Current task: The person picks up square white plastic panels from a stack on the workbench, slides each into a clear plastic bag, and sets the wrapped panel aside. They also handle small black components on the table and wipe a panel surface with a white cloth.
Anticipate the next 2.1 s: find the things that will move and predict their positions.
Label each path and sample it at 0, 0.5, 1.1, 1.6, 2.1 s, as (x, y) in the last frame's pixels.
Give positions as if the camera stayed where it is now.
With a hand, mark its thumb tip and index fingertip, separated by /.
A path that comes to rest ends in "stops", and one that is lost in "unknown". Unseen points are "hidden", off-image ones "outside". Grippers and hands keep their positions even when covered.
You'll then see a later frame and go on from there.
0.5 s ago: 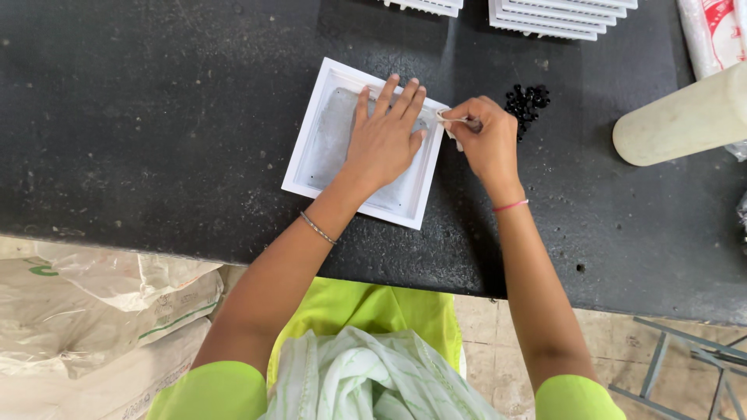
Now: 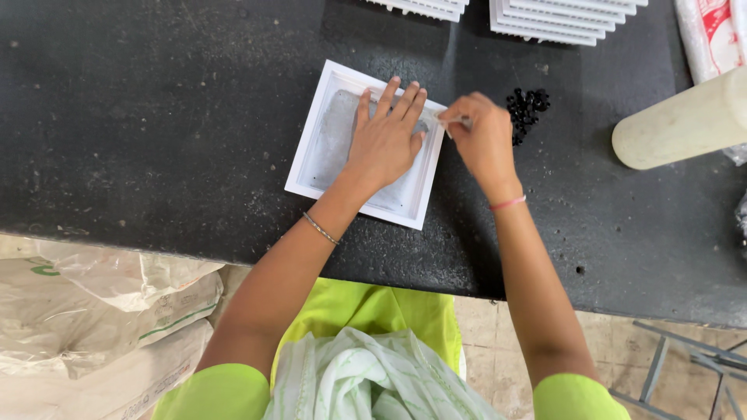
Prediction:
small white cloth: (452, 121) (449, 116) (448, 128) (448, 122) (439, 131)
right hand: (452, 119)/(447, 110) (451, 120)/(449, 110) (451, 126)/(446, 117) (454, 123)/(446, 119) (453, 133)/(443, 127)

